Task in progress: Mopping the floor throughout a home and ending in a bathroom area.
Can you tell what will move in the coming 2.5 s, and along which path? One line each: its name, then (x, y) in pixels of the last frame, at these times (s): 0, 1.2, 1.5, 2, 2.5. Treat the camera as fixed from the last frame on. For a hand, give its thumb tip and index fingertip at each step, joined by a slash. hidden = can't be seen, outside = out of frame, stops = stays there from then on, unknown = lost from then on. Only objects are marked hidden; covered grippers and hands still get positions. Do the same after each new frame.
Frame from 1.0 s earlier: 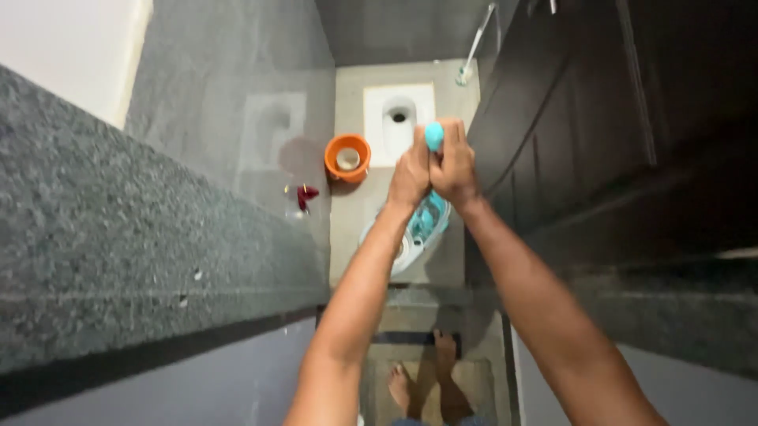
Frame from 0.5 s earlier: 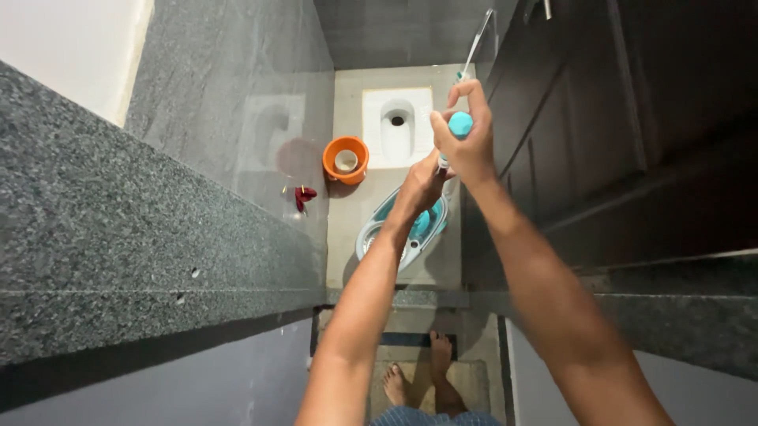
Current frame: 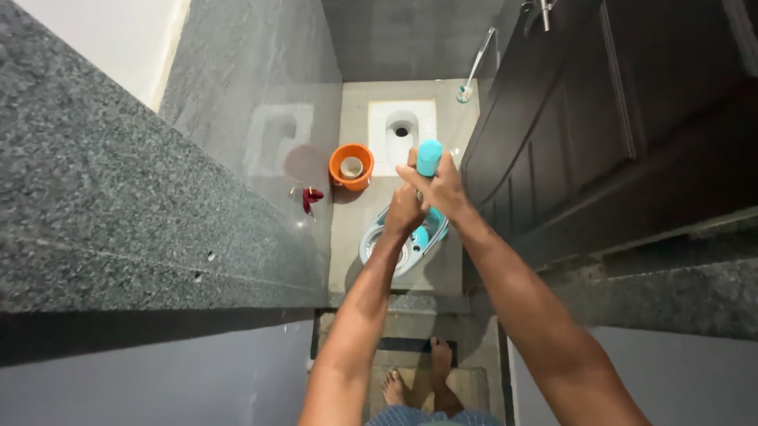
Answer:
spin mop with turquoise handle grip: (424, 189) (434, 175) (433, 157) (434, 171) (430, 184)
left hand: (430, 198)/(425, 181) (429, 184)/(437, 166) (429, 171)/(436, 150) (431, 183)/(440, 164) (431, 188)/(435, 183)
right hand: (401, 169)/(414, 175) (424, 151)/(436, 160) (422, 127)/(434, 138) (426, 148)/(435, 158) (422, 163)/(432, 173)

